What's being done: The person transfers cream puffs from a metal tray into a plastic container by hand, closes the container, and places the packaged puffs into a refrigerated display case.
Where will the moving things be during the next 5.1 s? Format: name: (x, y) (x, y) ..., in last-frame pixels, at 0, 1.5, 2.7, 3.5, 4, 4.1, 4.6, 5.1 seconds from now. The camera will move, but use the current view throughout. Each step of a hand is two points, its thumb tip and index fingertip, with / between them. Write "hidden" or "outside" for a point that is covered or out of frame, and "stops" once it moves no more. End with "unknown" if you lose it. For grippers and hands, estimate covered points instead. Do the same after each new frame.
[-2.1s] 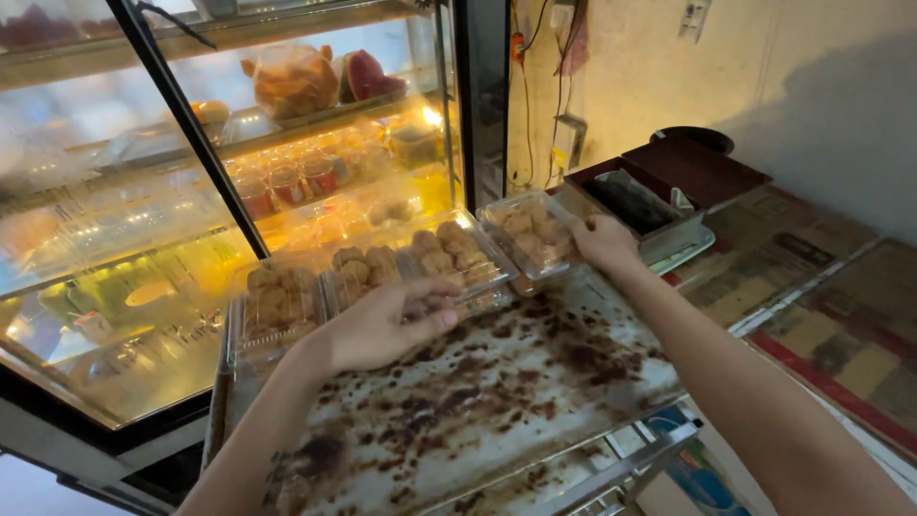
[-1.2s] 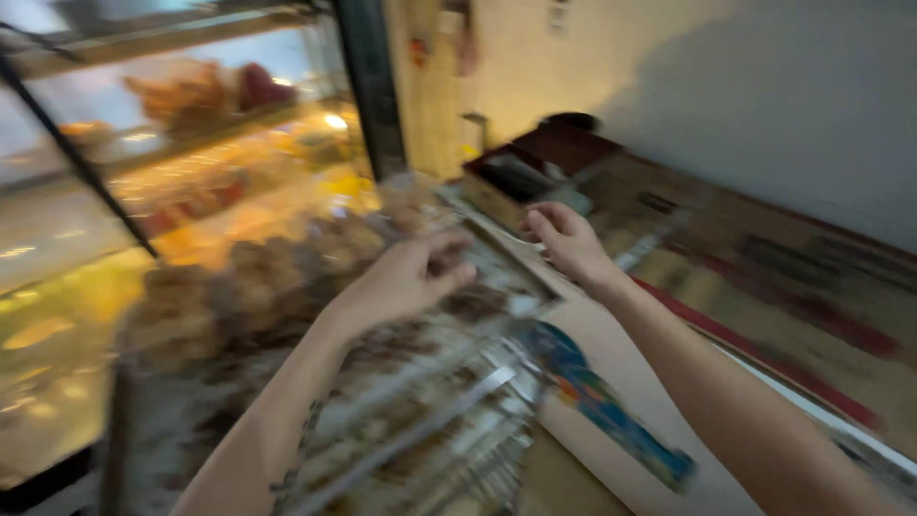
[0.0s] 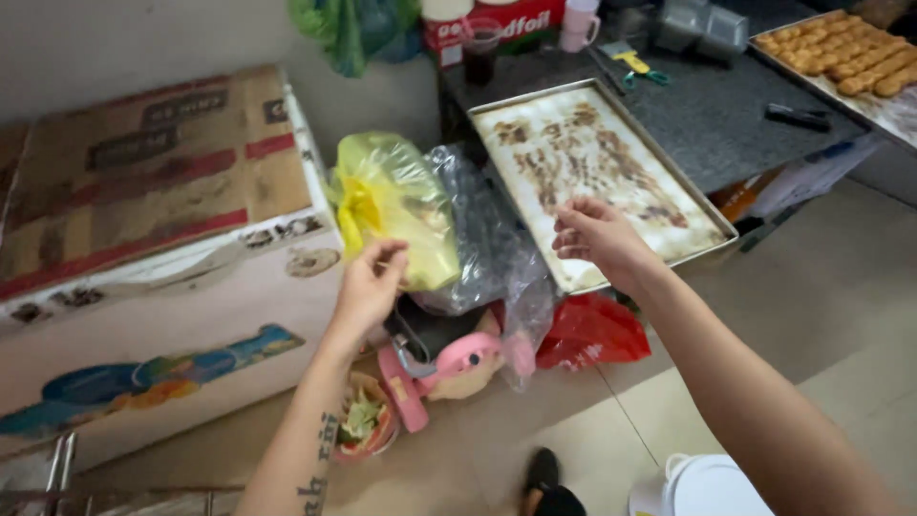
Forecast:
clear hinged plastic container: hidden (671, 44) (671, 44) (681, 41) outside outside (723, 96) (726, 105)
left hand: (403, 255)/(407, 248) (780, 111)/(773, 100) (763, 54)/(764, 45) (733, 40)/(727, 46) outside outside (767, 107)/(768, 96) (833, 63)/(822, 59)
right hand: (563, 214)/(561, 220) (841, 55)/(813, 68) (798, 33)/(785, 46) (749, 49)/(740, 55) (733, 58)/(722, 45) (729, 62)/(718, 47) (773, 50)/(761, 55) (867, 68)/(856, 72)

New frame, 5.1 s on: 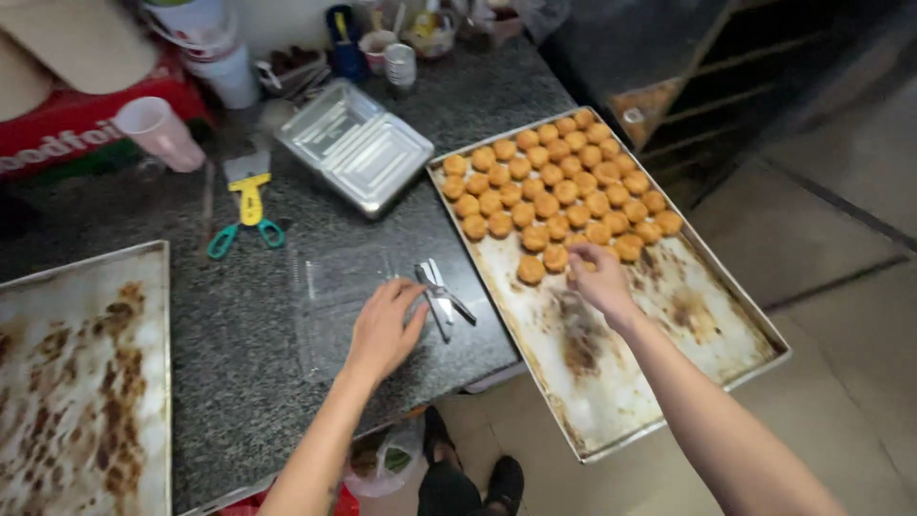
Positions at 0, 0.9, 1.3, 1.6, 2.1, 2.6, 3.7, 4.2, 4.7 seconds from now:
golden cream puff: (530, 269) (442, 228) (325, 275) (322, 287) stops
golden cream puff: (534, 238) (534, 238) (534, 238) (534, 238) (534, 238) (535, 238) (342, 281) stops
left hand: (426, 309)/(423, 289) (295, 263)/(286, 251) (302, 291)/(308, 292) (305, 292)/(308, 292) (320, 244)/(324, 245) (406, 245)/(408, 242) (299, 280)/(303, 279) (354, 249)/(356, 248) (444, 254)/(446, 251)
right hand: (570, 256)/(568, 248) (434, 227)/(443, 209) (318, 278)/(322, 264) (319, 282)/(325, 271) (451, 218)/(453, 211) (537, 235)/(544, 221) (338, 279)/(338, 261) (425, 230)/(427, 221) (574, 262)/(578, 243)

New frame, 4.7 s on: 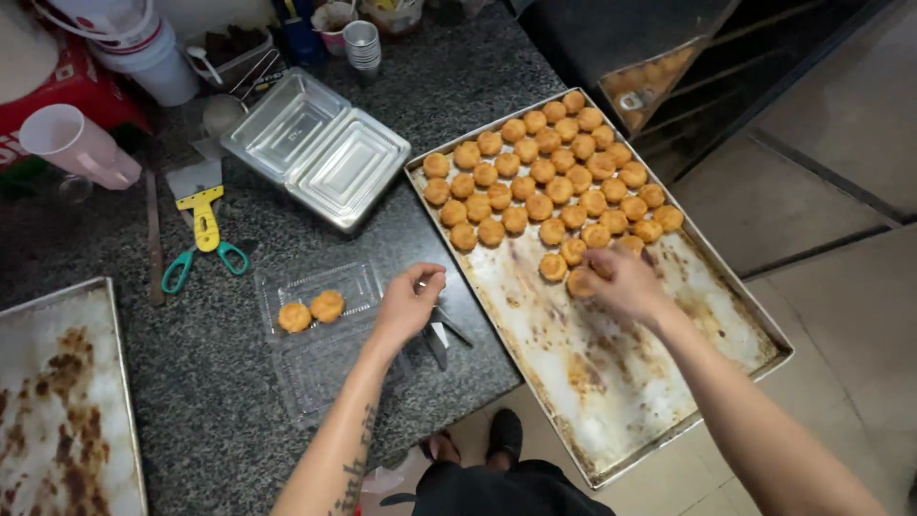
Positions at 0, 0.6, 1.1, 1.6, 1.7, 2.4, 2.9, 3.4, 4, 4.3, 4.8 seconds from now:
golden cream puff: (553, 267) (551, 266) (528, 255) (351, 282) (356, 290) (370, 290) stops
golden cream puff: (463, 236) (463, 236) (463, 236) (463, 236) (463, 236) (466, 227) (433, 214) (289, 282) (298, 289) stops
golden cream puff: (453, 214) (453, 214) (453, 214) (453, 214) (453, 214) (453, 214) (453, 214) (453, 214) (453, 214) (453, 206) (421, 205)
left hand: (442, 277)/(443, 272) (433, 279)/(434, 274) (379, 277)/(381, 271) (280, 295)/(285, 287) (279, 293)/(283, 287) (348, 249)/(351, 243) (273, 283)/(273, 277) (258, 313)/(247, 301) (270, 268)/(262, 255) (308, 255)/(293, 237) (285, 273)/(268, 259)
right hand: (585, 277)/(588, 255) (556, 278)/(561, 253) (517, 262)/(526, 238) (328, 291)/(332, 265) (335, 293)/(337, 274) (458, 237)/(462, 211) (417, 225)/(422, 192) (254, 293)/(275, 266) (370, 215)/(381, 197) (443, 212)/(446, 183) (399, 207)/(413, 182)

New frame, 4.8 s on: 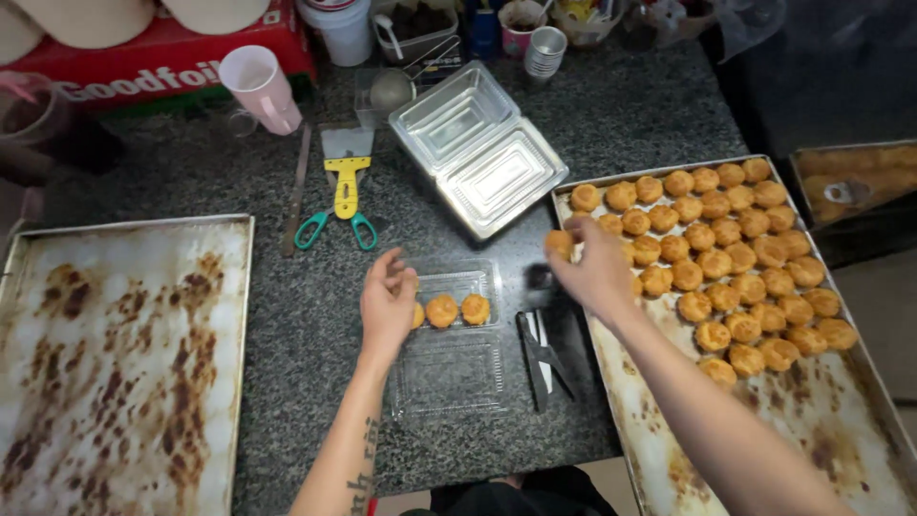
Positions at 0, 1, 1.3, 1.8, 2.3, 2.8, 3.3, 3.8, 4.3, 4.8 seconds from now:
golden cream puff: (559, 245) (435, 287) stops
golden cream puff: (609, 225) (609, 225) (609, 225) (622, 225) (624, 221) (537, 220) (530, 235) (481, 260) (477, 262) (471, 274)
golden cream puff: (635, 222) (635, 222) (635, 222) (635, 222) (635, 222) (625, 222) (553, 238) (499, 267) (499, 263) (491, 269)
left hand: (412, 273)/(399, 253) (418, 259)/(413, 242) (551, 260)/(549, 243) (638, 226)/(650, 208) (641, 230)/(658, 190) (557, 226)/(541, 183) (538, 248)/(531, 218) (484, 273)/(476, 246) (479, 272)/(474, 250) (471, 288)/(470, 236)
right hand: (548, 247)/(569, 225) (517, 266)/(531, 256) (683, 264)/(692, 251) (689, 242)/(690, 226) (707, 229)/(713, 219) (647, 221)/(656, 192) (581, 227)/(570, 221) (506, 255)/(498, 250) (502, 257)/(495, 250) (490, 284)/(489, 246)

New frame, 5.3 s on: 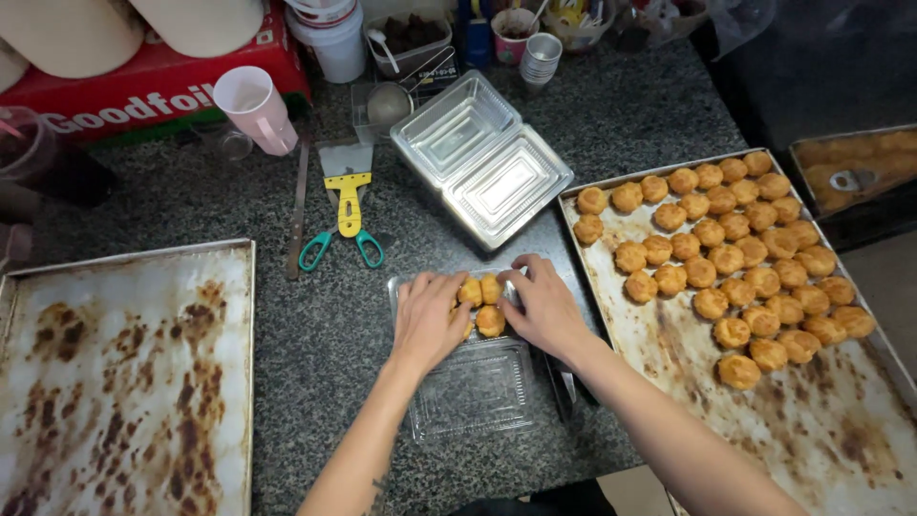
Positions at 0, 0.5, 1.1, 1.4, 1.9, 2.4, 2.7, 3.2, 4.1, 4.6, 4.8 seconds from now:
clear hinged plastic container: (463, 354) (456, 360) (431, 401) (423, 407) (490, 391) (553, 427) (555, 436) (556, 442) (529, 382) (520, 377) (530, 387)
black stapler: (566, 384) (566, 384) (571, 387) (597, 384) (607, 433) (599, 481) (592, 486) (577, 485) (601, 482) (583, 484) (577, 484)
golden cream puff: (419, 336) (419, 336) (412, 354) (419, 425) hidden hidden hidden hidden hidden hidden hidden
golden cream puff: (457, 329) (457, 329) (445, 376) (418, 397) hidden hidden hidden hidden hidden hidden hidden
golden cream puff: (490, 321) (490, 321) (476, 391) (413, 362) hidden hidden hidden hidden hidden hidden hidden
golden cream puff: (410, 304) (410, 304) (422, 324) (453, 416) hidden hidden hidden hidden hidden hidden hidden
golden cream puff: (441, 301) (441, 301) (449, 338) (451, 397) hidden hidden hidden hidden hidden hidden hidden
golden cream puff: (470, 292) (471, 314) (485, 392) (453, 417) hidden hidden hidden hidden hidden hidden hidden
golden cream puff: (491, 288) (494, 310) (508, 403) (451, 393) hidden hidden hidden hidden hidden hidden hidden
left hand: (468, 305)/(464, 274) (505, 398)/(502, 378) outside (364, 444)/(316, 405) (504, 414)/(489, 356) (574, 461)/(583, 412) (575, 467)/(585, 418) (574, 475)/(583, 422) (506, 438)/(485, 418) (533, 447)/(533, 457) (542, 458)/(542, 472)
right hand: (503, 304)/(502, 278) (560, 348)/(570, 327) (580, 402)/(575, 399) (628, 378)/(583, 398) (649, 429)/(599, 456) (627, 488)/outside (618, 495)/outside (599, 499)/outside (633, 488)/(600, 512) (609, 494)/outside (601, 498)/outside

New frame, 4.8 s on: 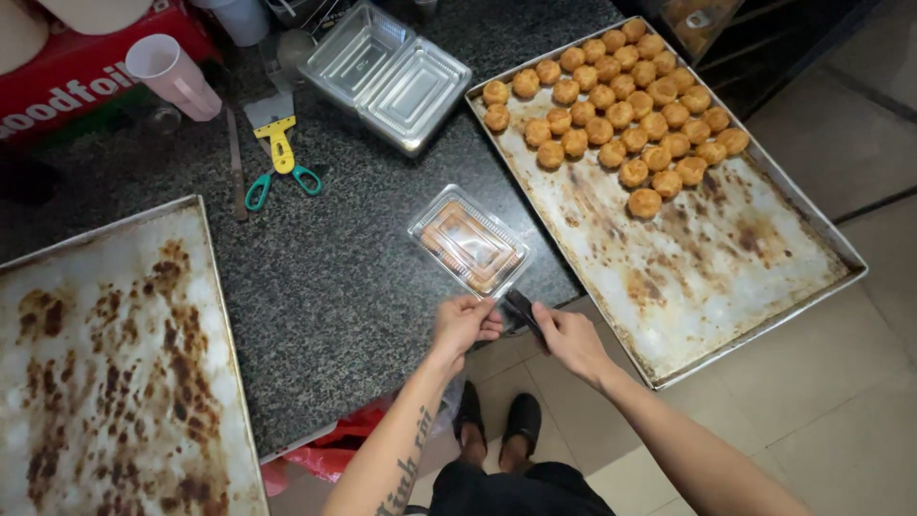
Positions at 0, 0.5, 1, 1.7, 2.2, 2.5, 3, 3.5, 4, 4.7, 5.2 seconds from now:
clear hinged plastic container: (468, 244) (477, 247) (475, 244) (422, 283) (438, 302) (440, 305) (437, 306) (419, 294) (382, 300) (400, 369) outside
black stapler: (527, 315) (522, 317) (521, 322) (551, 300) (537, 320) (529, 323) (521, 325) (518, 308) (486, 251) (487, 285) (487, 285)
left hand: (490, 298)/(493, 310) (496, 303)/(498, 314) (487, 300)/(488, 312) (466, 240)/(464, 238) (499, 281)/(499, 281) (504, 291)/(504, 293) (505, 294)/(507, 294) (486, 271)/(481, 271) (363, 284)/(342, 282) (360, 367)/(344, 358) outside
right hand: (537, 307)/(542, 339) (533, 309)/(541, 345) (533, 313)/(544, 352) (569, 281)/(550, 318) (548, 311)/(554, 348) (540, 317)/(547, 338) (530, 316)/(543, 340) (529, 310)/(530, 324) (481, 269)/(505, 246) (412, 344)/(404, 319) (207, 506)/(196, 487)

